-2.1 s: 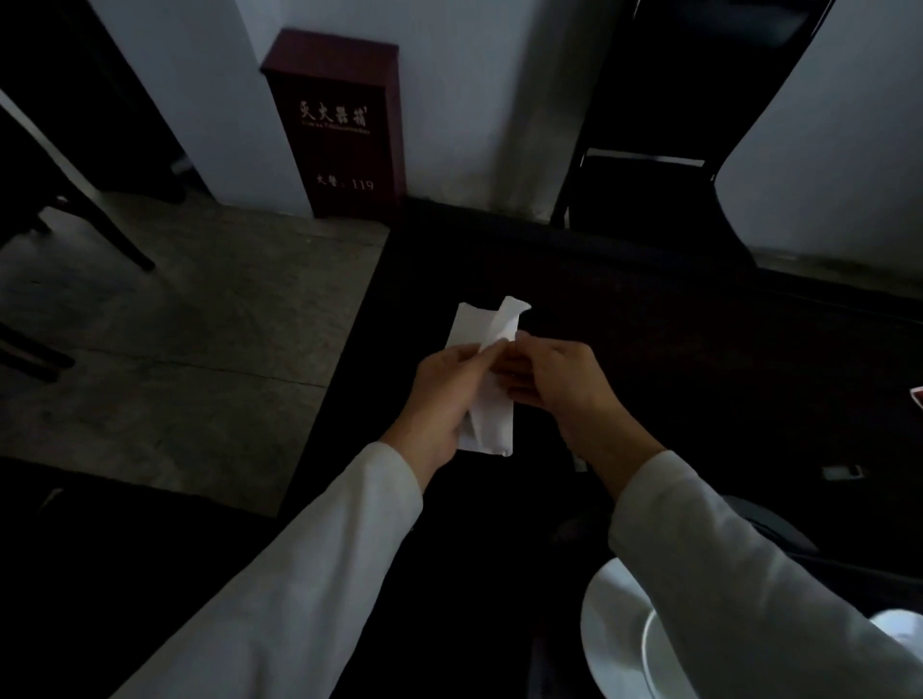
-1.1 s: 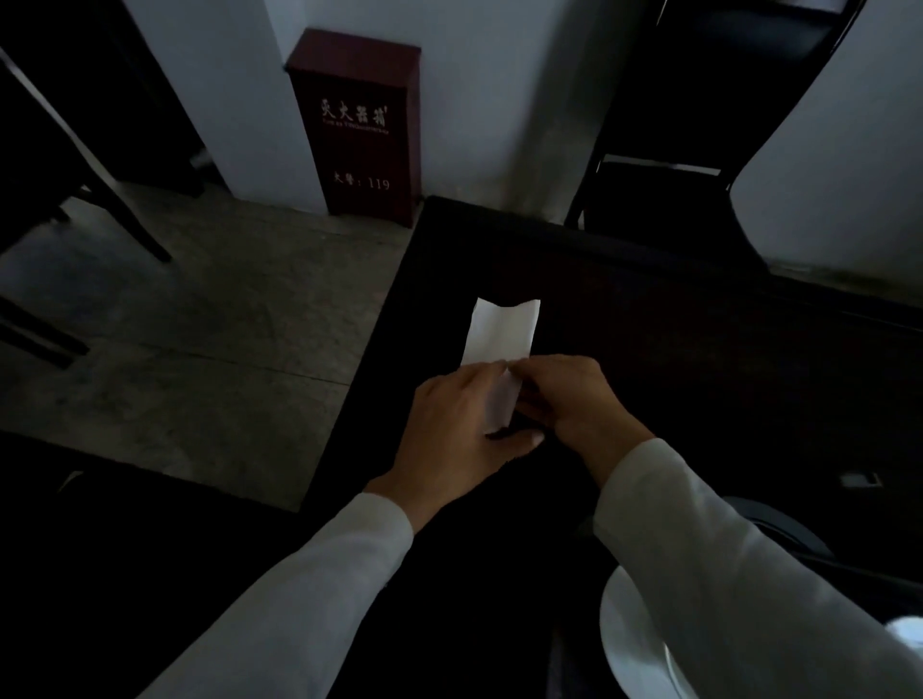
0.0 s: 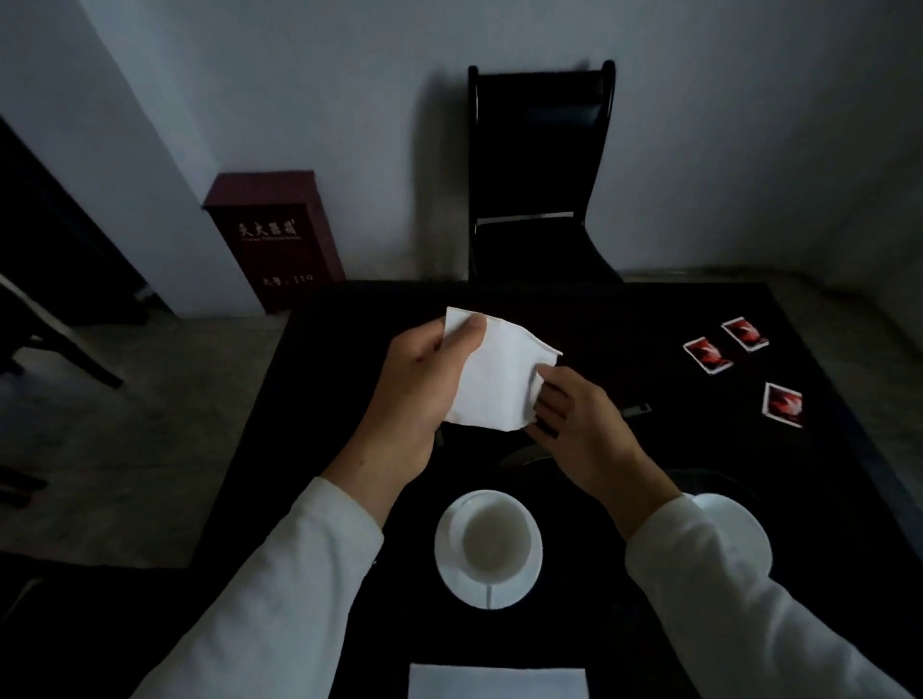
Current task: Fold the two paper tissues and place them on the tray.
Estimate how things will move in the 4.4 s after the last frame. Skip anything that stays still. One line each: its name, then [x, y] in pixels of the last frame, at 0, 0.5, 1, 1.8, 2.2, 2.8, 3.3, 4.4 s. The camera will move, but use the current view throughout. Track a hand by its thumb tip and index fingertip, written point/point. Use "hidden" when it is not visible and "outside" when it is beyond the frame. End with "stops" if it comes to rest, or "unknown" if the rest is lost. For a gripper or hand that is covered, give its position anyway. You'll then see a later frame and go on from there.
white paper tissue: [498, 372] [557, 483] [540, 658] outside outside outside stops
left hand: [480, 319]/[497, 334] [480, 431]/[503, 437] [456, 660]/[452, 620] outside outside/[422, 696] outside/[424, 689] outside outside/[455, 674]
right hand: [536, 373]/[522, 369] [632, 438]/[618, 444] [616, 600]/[605, 598] outside/[582, 686] outside/[588, 696] outside/[592, 687] outside/[604, 686] outside/[546, 673]

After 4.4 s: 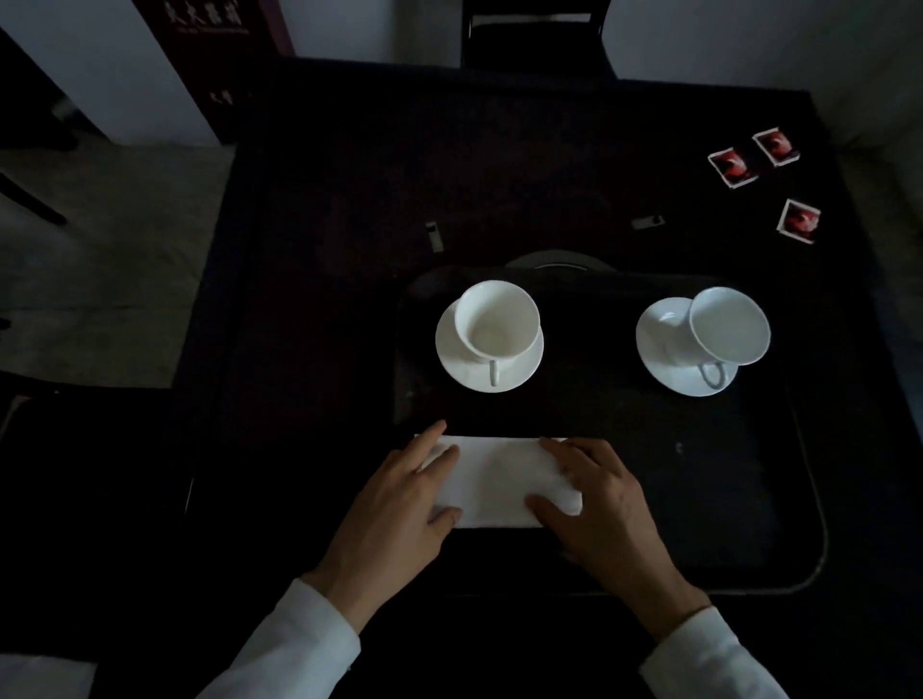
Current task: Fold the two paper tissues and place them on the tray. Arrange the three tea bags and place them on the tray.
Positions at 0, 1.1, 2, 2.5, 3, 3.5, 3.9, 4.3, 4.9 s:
red and black tea bag: [799, 221] [799, 221] [789, 224] [786, 184] [749, 145] [700, 157] [693, 158] [701, 165] [737, 149]
red and black tea bag: [733, 167] [733, 167] [733, 167] [733, 167] [733, 167] [732, 166] [711, 179] [760, 130] [746, 163]
left hand: [466, 505]/[458, 440] [842, 173]/[830, 169] [799, 209]/[779, 194] [806, 188]/[797, 187] [770, 136]/[768, 135] [718, 141]/[711, 138] [707, 143]/[706, 139] [714, 148]/[715, 144] [759, 136]/[766, 142]
right hand: [531, 500]/[543, 439] [859, 202]/[858, 186] [808, 220]/[809, 201] [814, 172]/[807, 157] [779, 162]/[772, 171] [750, 165]/[754, 154] [730, 160]/[735, 160] [777, 128]/[779, 105] [782, 138]/[777, 123]

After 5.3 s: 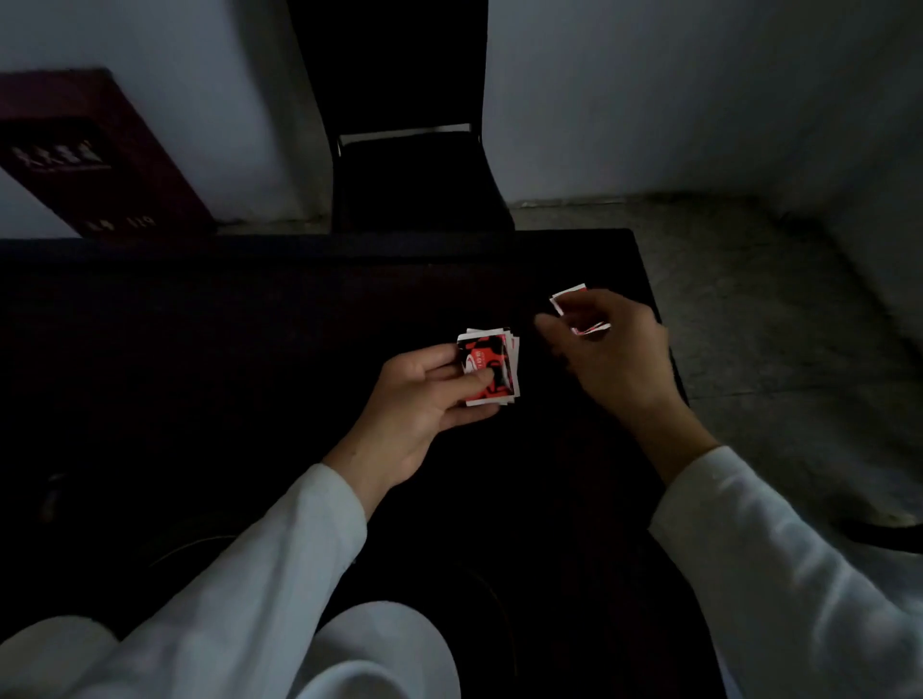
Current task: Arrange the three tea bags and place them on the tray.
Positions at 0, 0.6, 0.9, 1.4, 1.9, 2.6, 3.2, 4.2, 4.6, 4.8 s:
red and black tea bag: [486, 368] [496, 351] [500, 347] [513, 390] hidden hidden hidden hidden hidden hidden
red and black tea bag: [578, 308] [582, 303] [599, 272] [599, 303] [494, 508] hidden outside outside outside outside
left hand: [490, 375]/[495, 355] [498, 359]/[501, 341] [503, 354]/[505, 334] [495, 375]/[512, 361] [412, 508]/[463, 436] unknown
right hand: [540, 319]/[556, 300] [582, 311]/[591, 311] [585, 295]/[585, 284] [621, 336]/[619, 293] [549, 514]/[584, 389] unknown

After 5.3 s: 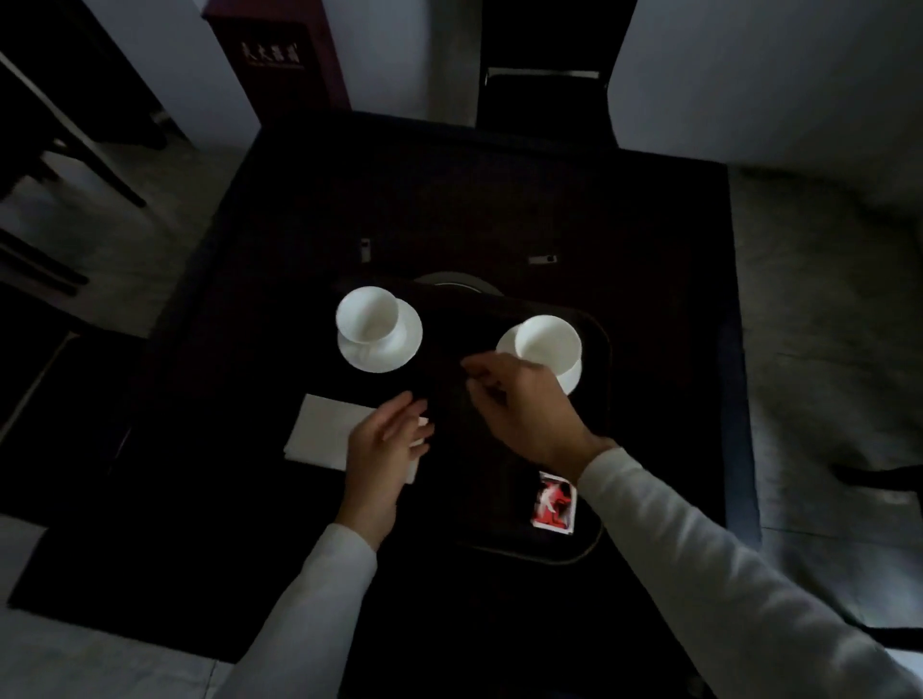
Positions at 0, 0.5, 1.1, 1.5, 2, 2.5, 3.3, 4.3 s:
left hand: [416, 409]/[415, 390] [366, 338]/[389, 339] [341, 330]/[353, 316] [335, 325]/[338, 300] [335, 322]/[348, 300] [336, 324]/[349, 296] [541, 272]/[559, 283] [522, 312]/[542, 309]
right hand: [474, 387]/[468, 367] [346, 266]/[343, 279] [370, 279]/[374, 277] [378, 307]/[392, 298] [369, 326]/[383, 307] [366, 328]/[386, 308] [527, 376]/[537, 369] [555, 356]/[559, 342]

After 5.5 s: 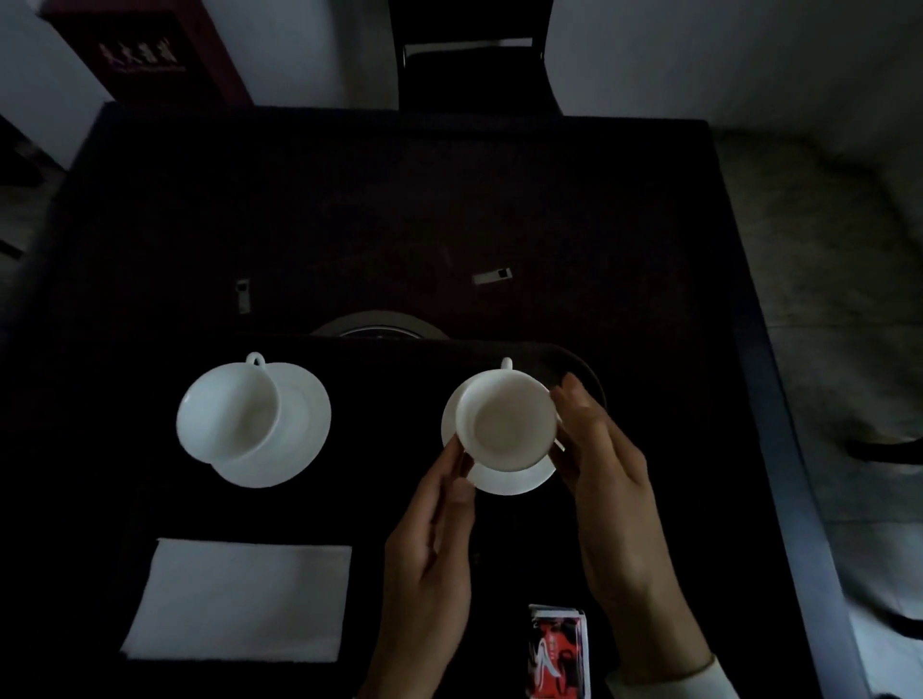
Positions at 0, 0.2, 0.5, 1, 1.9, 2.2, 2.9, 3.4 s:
left hand: [464, 484]/[464, 433] [444, 541]/[455, 496] [267, 632]/[287, 600] [183, 630]/[206, 581] [173, 632]/[189, 548] [165, 632]/[165, 546] [512, 676]/[519, 636] [533, 661]/[539, 616]
right hand: [574, 404]/[557, 370] [587, 456]/[578, 428] [419, 582]/[405, 561] [193, 646]/[181, 584] [271, 616]/[318, 530] [269, 638]/[339, 531] outside/[550, 621] outside/[554, 618]

